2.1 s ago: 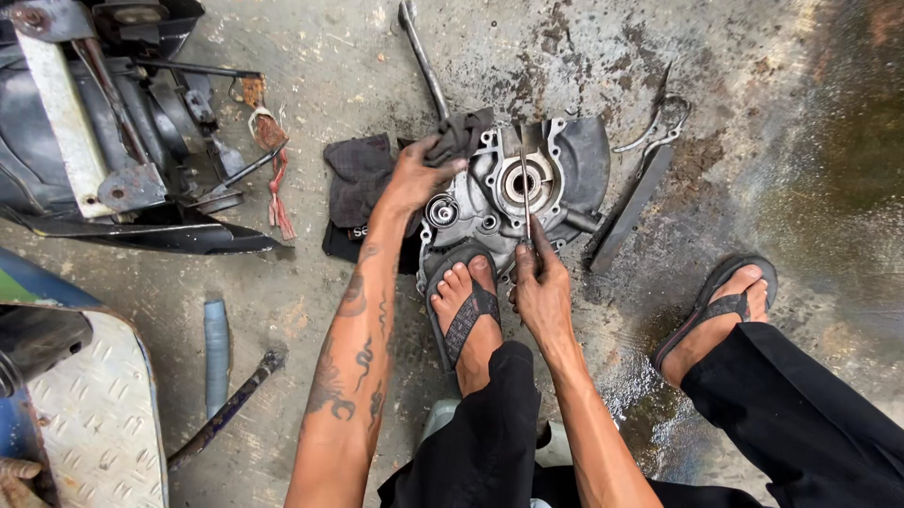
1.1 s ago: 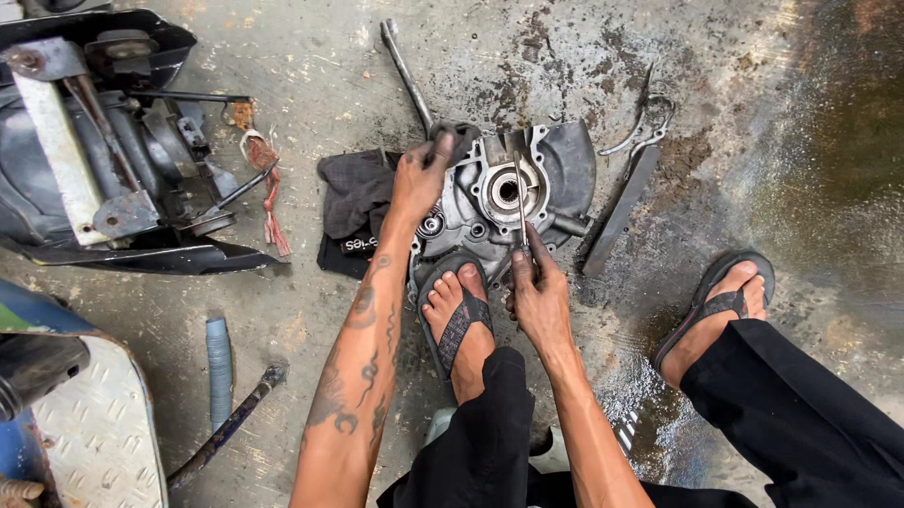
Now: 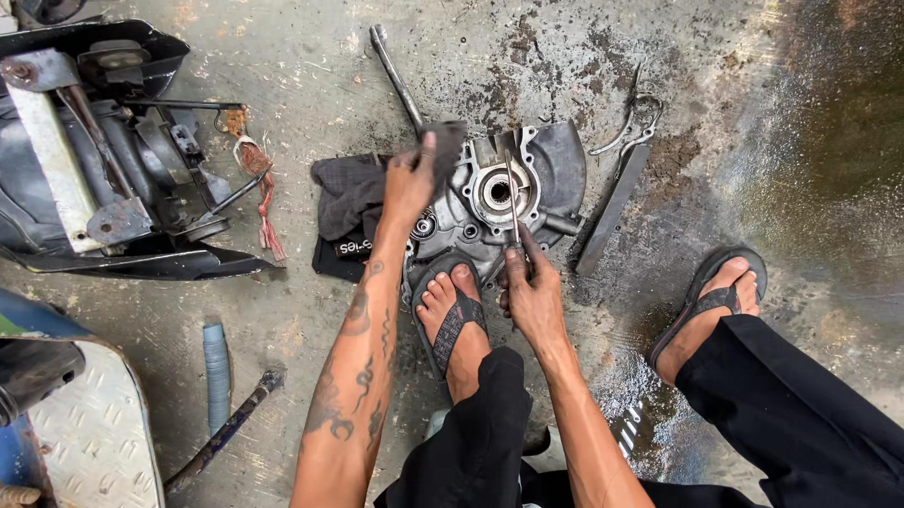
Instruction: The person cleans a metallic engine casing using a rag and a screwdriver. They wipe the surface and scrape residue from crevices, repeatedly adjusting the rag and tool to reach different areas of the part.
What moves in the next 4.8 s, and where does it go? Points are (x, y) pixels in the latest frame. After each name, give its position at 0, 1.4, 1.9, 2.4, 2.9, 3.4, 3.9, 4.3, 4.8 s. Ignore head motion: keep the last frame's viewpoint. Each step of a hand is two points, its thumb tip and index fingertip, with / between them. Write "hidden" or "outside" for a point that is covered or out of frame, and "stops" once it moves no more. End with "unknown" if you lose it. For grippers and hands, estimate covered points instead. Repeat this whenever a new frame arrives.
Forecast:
dark grey rag: (367, 186) (381, 188) (371, 181) (367, 183) (404, 184) (418, 144) (441, 143) (464, 167) (499, 130)
screwdriver: (516, 226) (517, 228) (521, 225) (485, 251) (537, 232) (558, 237) (586, 230) (585, 231) (629, 227)
left hand: (444, 140)/(456, 175) (470, 143)/(437, 132) (456, 158)/(448, 143) (450, 159)/(439, 155) (461, 212)/(469, 192) (417, 141)/(423, 159) (500, 204)/(495, 193) (497, 249)/(495, 247) (542, 161)/(537, 141)
right hand: (511, 254)/(516, 228) (513, 254)/(517, 227) (518, 249)/(524, 226) (487, 273)/(493, 251) (533, 250)/(538, 227) (556, 253)/(557, 231) (580, 245)/(586, 225) (581, 242)/(587, 222) (619, 256)/(629, 242)

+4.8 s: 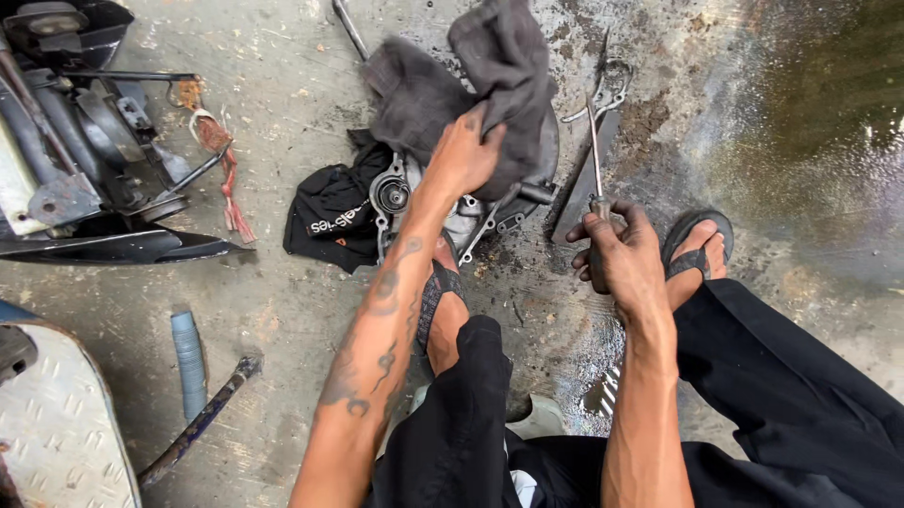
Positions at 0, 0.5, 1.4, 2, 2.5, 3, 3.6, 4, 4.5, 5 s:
dark grey rag: (466, 93) (484, 113) (446, 103) (466, 106) (464, 107) (471, 115) stops
screwdriver: (597, 186) (538, 185) hidden hidden hidden hidden (523, 225) (502, 221) (495, 211) (521, 211)
left hand: (510, 124)/(505, 105) (441, 87)/(438, 49) (455, 156)/(484, 156) (443, 160)/(477, 137) (448, 154)/(474, 126) (450, 103)/(456, 94) (465, 120)/(474, 108) (466, 119)/(474, 109) (467, 115)/(475, 103) (460, 106)/(469, 99)
right hand: (589, 214)/(599, 202) (561, 197)/(567, 212) (489, 163)/(524, 153) (524, 161)/(548, 123) (559, 122)/(563, 150) (553, 161)/(581, 175) (540, 239)/(537, 243) (528, 244)/(526, 252) (512, 220)/(519, 238) (527, 216)/(554, 234)

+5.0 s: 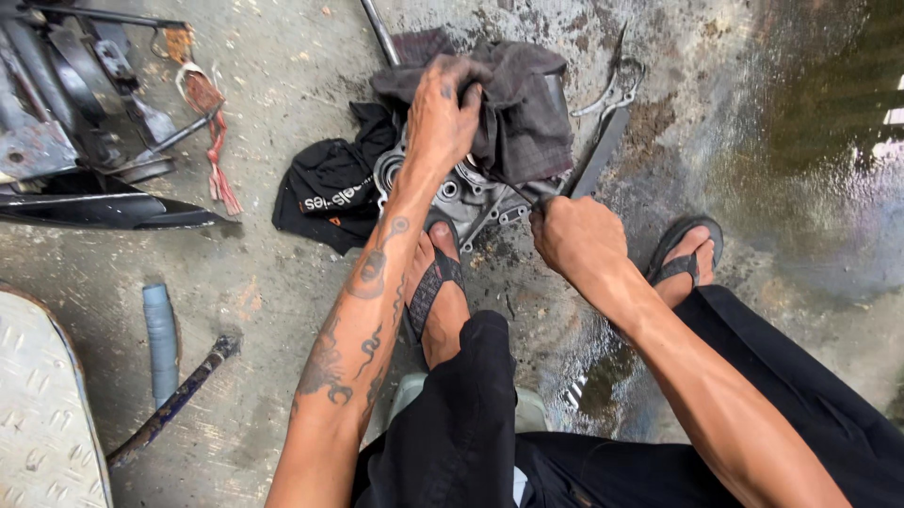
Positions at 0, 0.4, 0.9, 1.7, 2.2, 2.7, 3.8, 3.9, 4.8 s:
dark grey rag: (494, 99) (500, 98) (496, 98) (495, 99) (498, 99) hidden (416, 186) (426, 163) (402, 166)
screwdriver: (531, 203) (509, 203) (493, 205) (529, 213) (508, 201) (593, 168) (545, 210) (573, 203) (603, 189)
left hand: (478, 90)/(488, 82) (487, 85)/(500, 75) (471, 82)/(485, 73) (463, 112)/(459, 62) (472, 78)/(485, 50) unknown
right hand: (538, 209)/(562, 230) (517, 215)/(525, 222) (494, 215)/(488, 223) (523, 218)/(528, 236) (520, 199)/(529, 226) (600, 184)/(596, 182) (554, 210)/(559, 205) (571, 205)/(570, 201) (614, 204)/(606, 201)

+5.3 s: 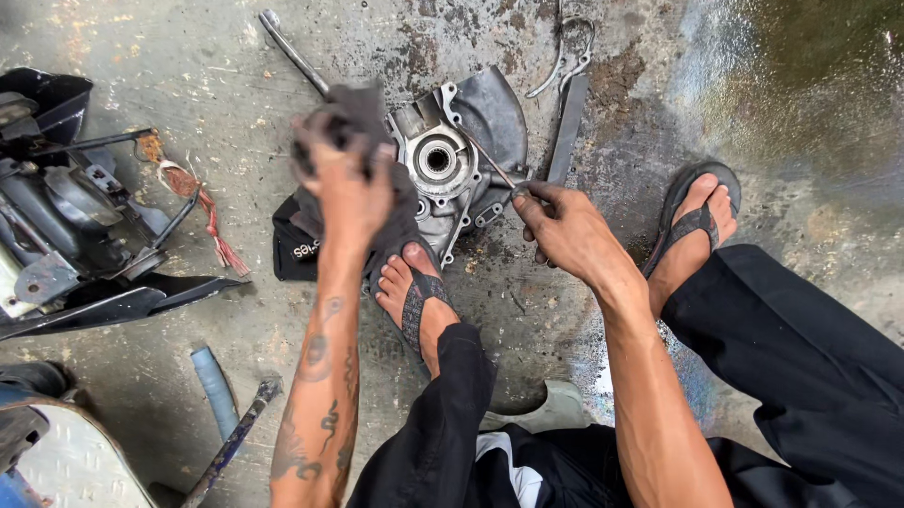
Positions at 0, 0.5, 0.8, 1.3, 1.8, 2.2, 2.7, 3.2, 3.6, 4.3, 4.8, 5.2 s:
dark grey rag: (360, 162) (368, 193) (356, 178) (370, 189) (356, 180) (374, 183) (363, 179) (373, 177) (372, 180) (358, 187) (360, 179) (358, 187)
screwdriver: (511, 186) (543, 180) (531, 192) (528, 177) (543, 191) (528, 184) (503, 219) (496, 212) (475, 199) (470, 223) (467, 219) (487, 224)
left hand: (389, 155)/(375, 146) (462, 188)/(458, 178) (427, 173)/(420, 163) (467, 191)/(468, 177) (419, 167)/(425, 149) (468, 179)/(466, 166) (437, 163)/(439, 140) (492, 210)/(466, 179) (460, 197)/(456, 175) (442, 175)/(443, 131) (433, 200)/(437, 170) (432, 173)/(430, 164)
right hand: (524, 196)/(525, 190) (554, 195)/(558, 188) (542, 205)/(550, 196) (536, 192)/(546, 179) (550, 208)/(559, 196) (534, 202)/(544, 190) (510, 240)/(514, 223) (498, 239)/(505, 212) (459, 231)/(475, 239) (462, 237)/(462, 219) (461, 235)/(466, 220) (490, 230)/(492, 217)

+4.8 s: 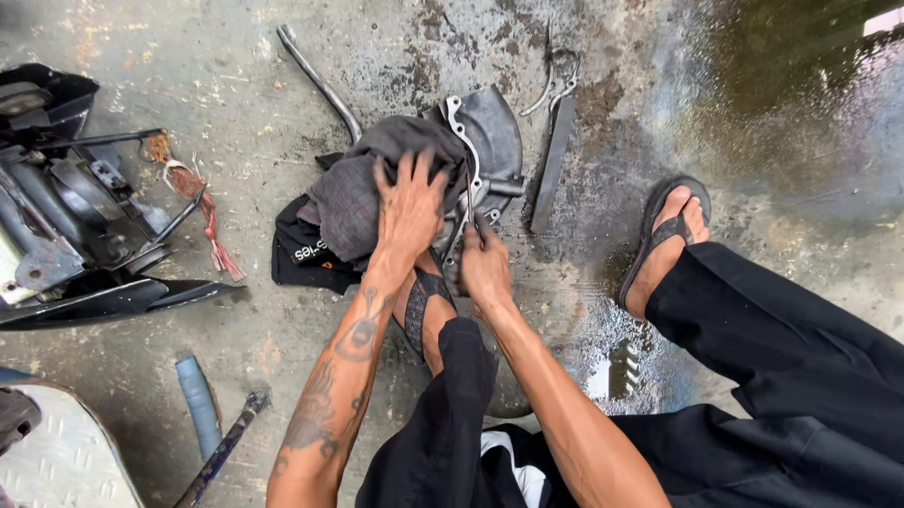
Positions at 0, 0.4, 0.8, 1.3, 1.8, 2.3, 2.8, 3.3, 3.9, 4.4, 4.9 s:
screwdriver: (472, 220) (491, 226) (468, 225) (477, 218) (476, 215) (489, 226) (492, 211) (492, 144) (460, 149) (458, 189) (456, 225)
left hand: (436, 205)/(441, 178) (435, 181)/(434, 173) (438, 199)/(445, 180) (444, 193)/(448, 189) (441, 198)/(449, 184) (444, 199)/(451, 181) (446, 200)/(452, 182) (433, 191)/(431, 176) (422, 185)/(412, 166) (416, 202)/(408, 187) (417, 212)/(406, 196)
right hand: (468, 234)/(470, 223) (494, 229)/(494, 220) (470, 233)/(471, 224) (480, 227)/(478, 221) (474, 230)/(475, 218) (491, 230)/(489, 216) (498, 214)/(495, 205) (507, 141)/(517, 159) (498, 128)/(485, 119) (467, 196)/(479, 187) (457, 246)/(450, 235)

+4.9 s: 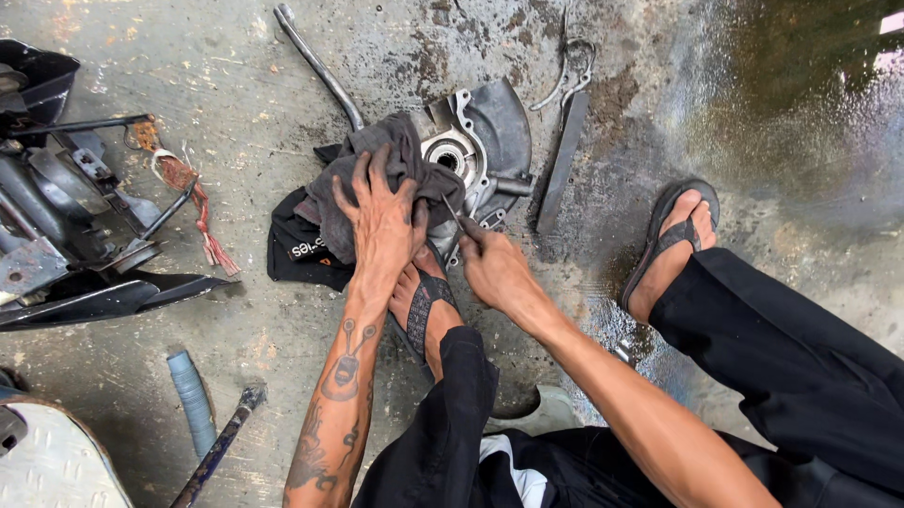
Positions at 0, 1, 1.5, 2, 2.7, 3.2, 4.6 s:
dark grey rag: (373, 183) (336, 184) (348, 264) (390, 207) (376, 242) (377, 218) (366, 213)
screwdriver: (463, 229) (478, 235) (530, 193) (551, 181) (523, 197) (552, 186) (545, 176)
left hand: (422, 212)/(410, 196) (226, 167)/(217, 154) (231, 210)/(250, 193) (456, 178)/(421, 141) (354, 228)/(364, 252) (466, 180)/(468, 167) (462, 199)/(467, 178)
right hand: (464, 251)/(456, 237) (476, 240)/(479, 225) (532, 207)/(531, 188) (553, 197)/(548, 184) (528, 211)/(526, 199) (554, 201)/(547, 186) (549, 189)/(542, 177)

